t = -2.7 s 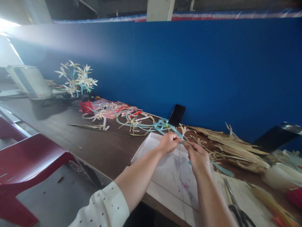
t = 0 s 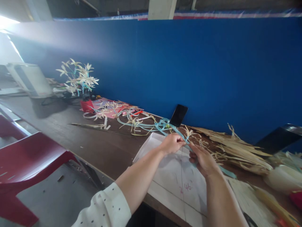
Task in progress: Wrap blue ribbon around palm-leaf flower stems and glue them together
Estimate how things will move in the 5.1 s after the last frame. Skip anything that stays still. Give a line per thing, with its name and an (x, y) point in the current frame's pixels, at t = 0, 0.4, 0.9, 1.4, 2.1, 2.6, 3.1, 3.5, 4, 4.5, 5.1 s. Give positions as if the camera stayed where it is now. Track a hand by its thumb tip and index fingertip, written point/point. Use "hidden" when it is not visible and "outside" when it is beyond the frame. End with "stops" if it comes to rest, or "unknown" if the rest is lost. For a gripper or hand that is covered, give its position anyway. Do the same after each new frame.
left hand: (187, 143)/(183, 145) (186, 143)/(183, 145) (185, 142)/(183, 145) (187, 139)/(187, 142) (186, 141)/(185, 142) (186, 140)/(182, 143) (186, 140)/(181, 143) (186, 140)/(180, 142) (185, 136)/(184, 140) (187, 141)/(185, 141) (186, 141)/(183, 141)
right hand: (189, 143)/(189, 147) (187, 146)/(187, 148) (184, 145)/(184, 145) (185, 145)/(185, 145) (186, 145)/(186, 147) (185, 144)/(185, 145) stops

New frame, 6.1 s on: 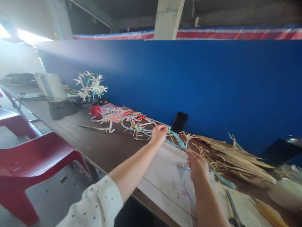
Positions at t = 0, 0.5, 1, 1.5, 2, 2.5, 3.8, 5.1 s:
palm-leaf flower on short stem: hidden hidden (117, 118) (158, 124) (194, 139) stops

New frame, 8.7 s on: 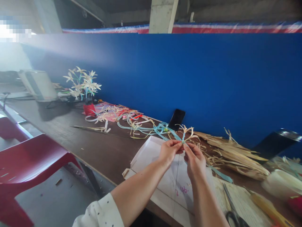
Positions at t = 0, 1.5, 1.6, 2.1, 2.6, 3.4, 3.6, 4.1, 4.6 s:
yellow hot glue gun: (269, 210) (269, 210) (269, 210) hidden hidden (219, 176) (216, 174) (212, 171) (210, 168)

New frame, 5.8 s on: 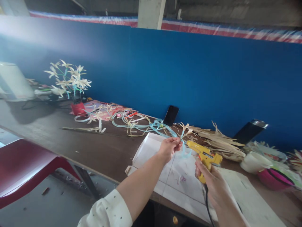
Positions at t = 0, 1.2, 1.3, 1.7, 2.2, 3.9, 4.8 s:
yellow hot glue gun: (205, 156) (205, 156) (205, 156) (204, 155) (208, 157) hidden (255, 188)
right hand: (197, 159)/(197, 165) (197, 159)/(196, 163) (197, 159)/(197, 163) (196, 158)/(197, 164) (200, 161)/(199, 163) (232, 172)/(235, 165) (183, 142)/(183, 139)

